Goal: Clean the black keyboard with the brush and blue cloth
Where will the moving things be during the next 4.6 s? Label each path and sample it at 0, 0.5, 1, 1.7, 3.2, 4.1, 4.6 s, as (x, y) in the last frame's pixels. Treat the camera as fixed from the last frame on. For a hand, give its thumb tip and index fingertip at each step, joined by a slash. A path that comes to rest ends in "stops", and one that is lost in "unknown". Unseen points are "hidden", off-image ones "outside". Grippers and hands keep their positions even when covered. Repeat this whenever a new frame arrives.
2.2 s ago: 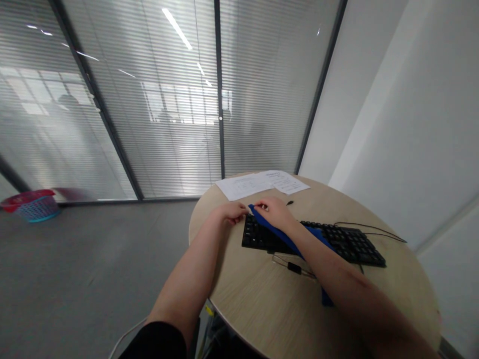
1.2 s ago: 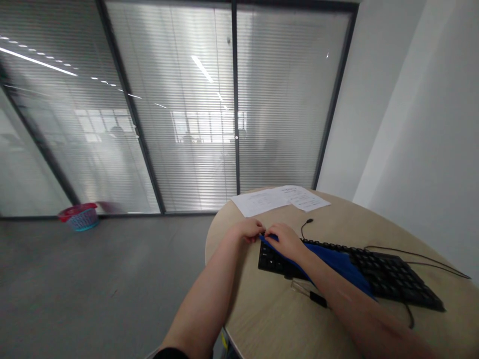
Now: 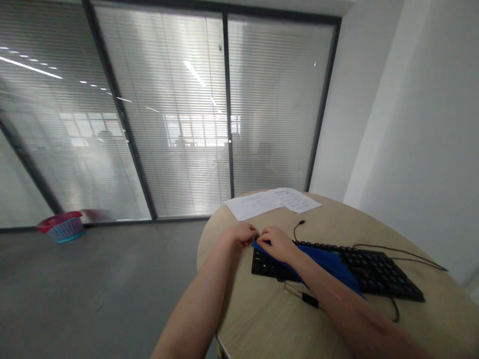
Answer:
blue cloth: (320, 262) (319, 261) (319, 260) (319, 261) (320, 260) (319, 264) (307, 272)
right hand: (258, 242)/(258, 246) (259, 243)/(257, 246) (259, 243)/(257, 246) (258, 245)/(257, 244) (264, 240)/(265, 245) (264, 247)/(264, 245) (277, 237)/(273, 236)

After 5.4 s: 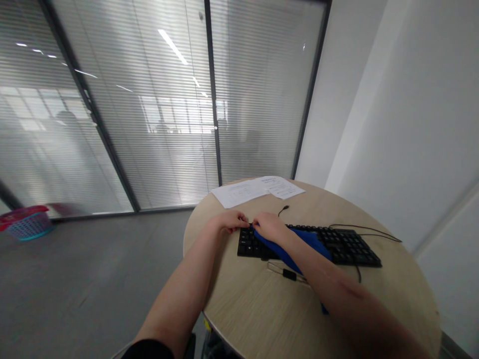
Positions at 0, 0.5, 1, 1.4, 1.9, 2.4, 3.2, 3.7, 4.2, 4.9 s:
blue cloth: (296, 246) (296, 246) (308, 250) (314, 249) (304, 258) (305, 252) (306, 252) (305, 254) (304, 259) (302, 259)
left hand: (250, 227)/(246, 228) (250, 227)/(247, 228) (252, 226)/(248, 227) (253, 226)/(250, 225) (254, 229)/(252, 226) (254, 230)/(252, 226) (253, 228)/(252, 227) (253, 224)/(252, 225) (258, 225)/(255, 224) (258, 227)/(256, 226)
right hand: (255, 225)/(255, 229) (255, 227)/(254, 230) (275, 194)/(275, 195) (290, 183)/(289, 184) (262, 229)/(259, 230) (259, 227)/(259, 232) (259, 228)/(258, 230) (260, 226)/(258, 229) (265, 225)/(263, 227) (265, 227)/(264, 230)

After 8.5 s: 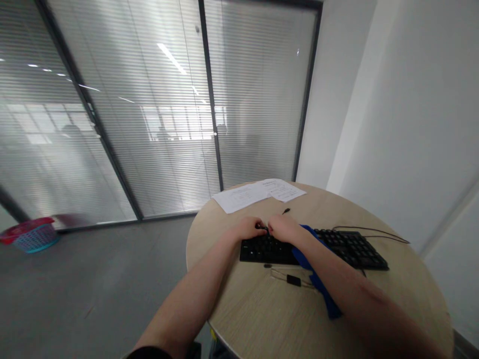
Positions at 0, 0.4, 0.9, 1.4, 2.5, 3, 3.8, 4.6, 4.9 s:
blue cloth: (308, 266) (307, 265) (308, 265) (309, 265) (315, 268) (317, 271) (318, 274) stops
left hand: (267, 232)/(265, 229) (266, 232)/(264, 229) (266, 231)/(264, 229) (266, 231)/(264, 229) (266, 231)/(266, 229) (264, 232)/(273, 235) stops

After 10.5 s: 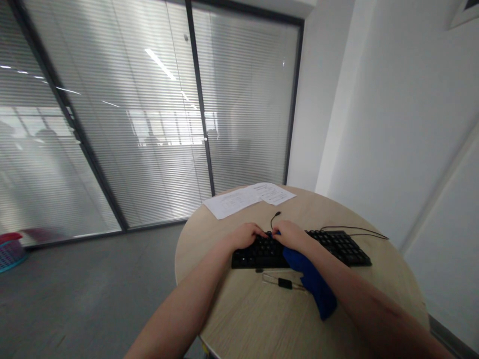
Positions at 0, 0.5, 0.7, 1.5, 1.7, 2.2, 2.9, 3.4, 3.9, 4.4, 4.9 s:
blue cloth: (309, 277) (309, 276) (310, 276) (314, 269) (314, 275) stops
left hand: (253, 236)/(268, 238) (252, 237)/(268, 238) (255, 236)/(268, 238) (263, 240)/(271, 241) (264, 239)/(275, 240) (266, 241)/(273, 242) (266, 239)/(274, 240) (271, 245)/(273, 240) (275, 250)/(273, 239) (275, 249)/(273, 233) (276, 246)/(271, 228)
right hand: (274, 236)/(273, 237) (274, 236)/(272, 238) (274, 236)/(273, 238) (290, 233)/(287, 235) (282, 234)/(280, 235) (279, 235)/(278, 236) stops

